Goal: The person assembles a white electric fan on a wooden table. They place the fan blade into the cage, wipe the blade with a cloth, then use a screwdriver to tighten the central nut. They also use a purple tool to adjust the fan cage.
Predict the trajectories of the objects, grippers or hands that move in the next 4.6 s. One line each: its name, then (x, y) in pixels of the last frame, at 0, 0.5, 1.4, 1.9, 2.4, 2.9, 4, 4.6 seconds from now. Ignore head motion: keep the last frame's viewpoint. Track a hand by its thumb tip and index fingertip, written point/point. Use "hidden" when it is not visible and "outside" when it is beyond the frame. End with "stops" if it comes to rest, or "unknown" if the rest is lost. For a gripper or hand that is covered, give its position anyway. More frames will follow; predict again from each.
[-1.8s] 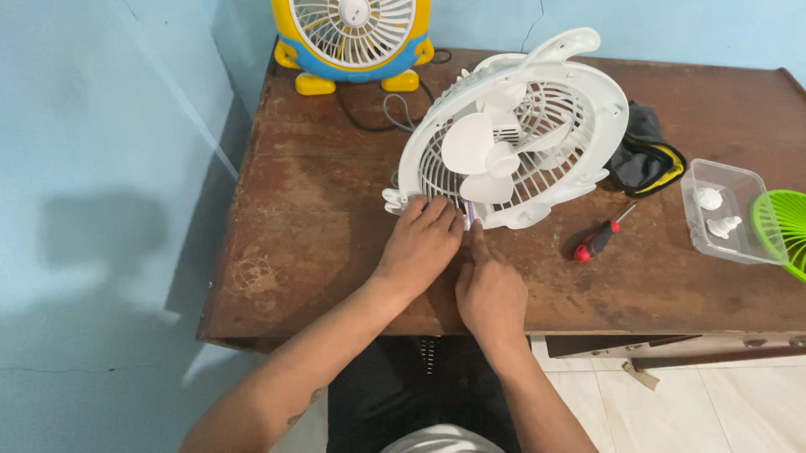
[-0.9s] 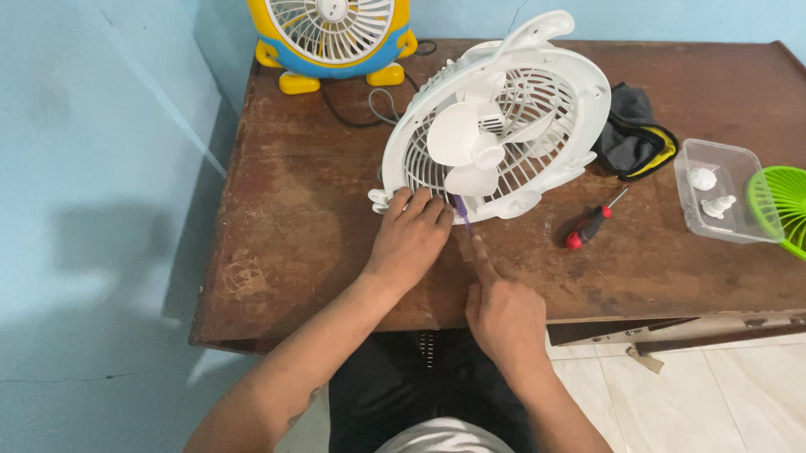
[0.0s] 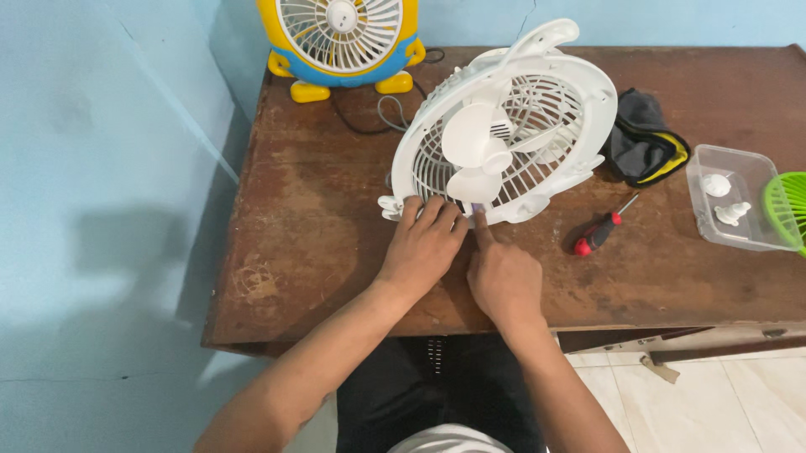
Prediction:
purple toothbrush: (479, 210) (489, 213) (487, 223) (532, 234) (522, 244) (546, 243) (541, 245) (534, 252)
left hand: (453, 231)/(456, 220) (458, 232)/(461, 220) (456, 235)/(458, 220) (486, 260)/(482, 219) stops
right hand: (479, 251)/(481, 205) (494, 253)/(492, 212) (507, 282)/(504, 240) (539, 286)/(537, 249) (538, 298)/(537, 254) (579, 290)/(567, 257) (560, 294)/(556, 256) (553, 306)/(546, 261)

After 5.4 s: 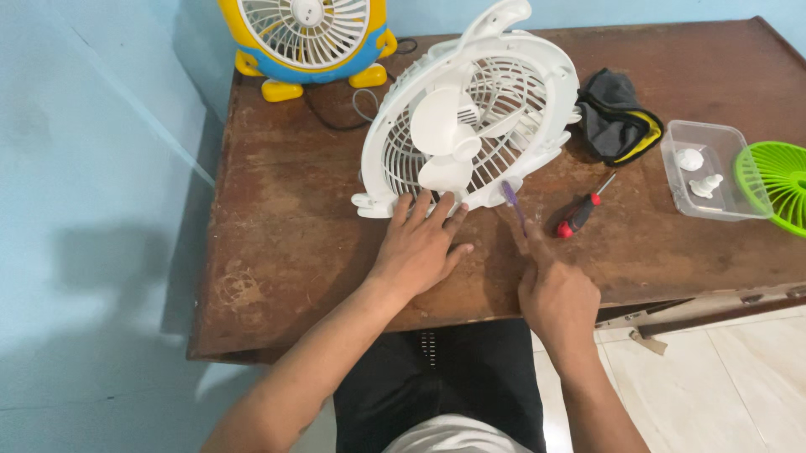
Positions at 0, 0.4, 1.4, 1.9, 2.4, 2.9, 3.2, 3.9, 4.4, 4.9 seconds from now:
purple toothbrush: (519, 214) (523, 218) (515, 220) (518, 232) (500, 241) (502, 230) (499, 223) (500, 218) (514, 243) (564, 204)
left hand: (470, 248)/(461, 204) (470, 251)/(463, 208) (471, 250)/(462, 206) (471, 250)/(462, 207) (470, 249)/(461, 206) (469, 249)/(461, 207) (470, 251)/(462, 207) (469, 250)/(461, 208) (469, 249)/(460, 207) (505, 240)/(501, 194)
right hand: (537, 270)/(530, 225) (544, 271)/(536, 228) (545, 273)/(534, 236) (532, 281)/(525, 241) (523, 289)/(512, 247) (528, 284)/(520, 236) (520, 282)/(510, 233) (516, 273)/(512, 228) (535, 278)/(524, 242) (585, 225)/(591, 210)

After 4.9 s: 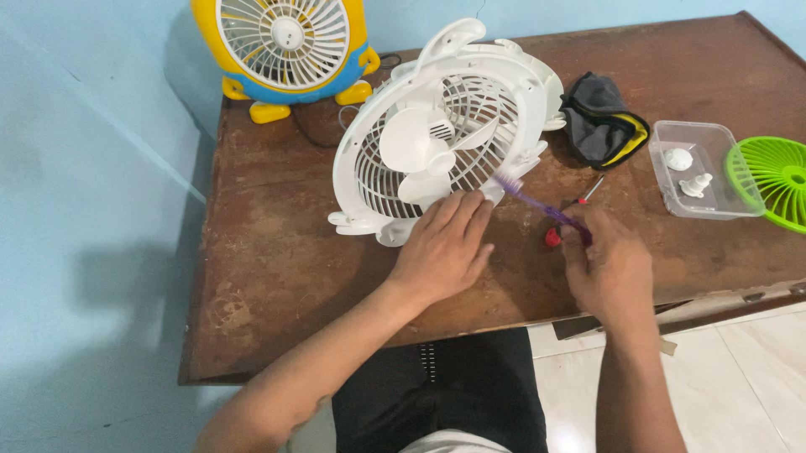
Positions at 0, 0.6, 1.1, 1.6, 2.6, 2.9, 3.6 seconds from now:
purple toothbrush: (545, 209) (571, 185) (541, 176) (593, 170) (562, 178) (572, 128) (569, 136)
left hand: (491, 247)/(483, 202) (501, 249)/(484, 172) (502, 256)/(484, 180) (500, 256)/(483, 178) (502, 254)/(492, 188) (501, 255)/(490, 192) (501, 259)/(485, 176)
right hand: (567, 229)/(572, 214) (597, 197)/(602, 187) (585, 171)/(593, 171) (622, 186)/(617, 179) (605, 182)/(608, 174) (604, 152)/(611, 148) (615, 152)/(615, 146)

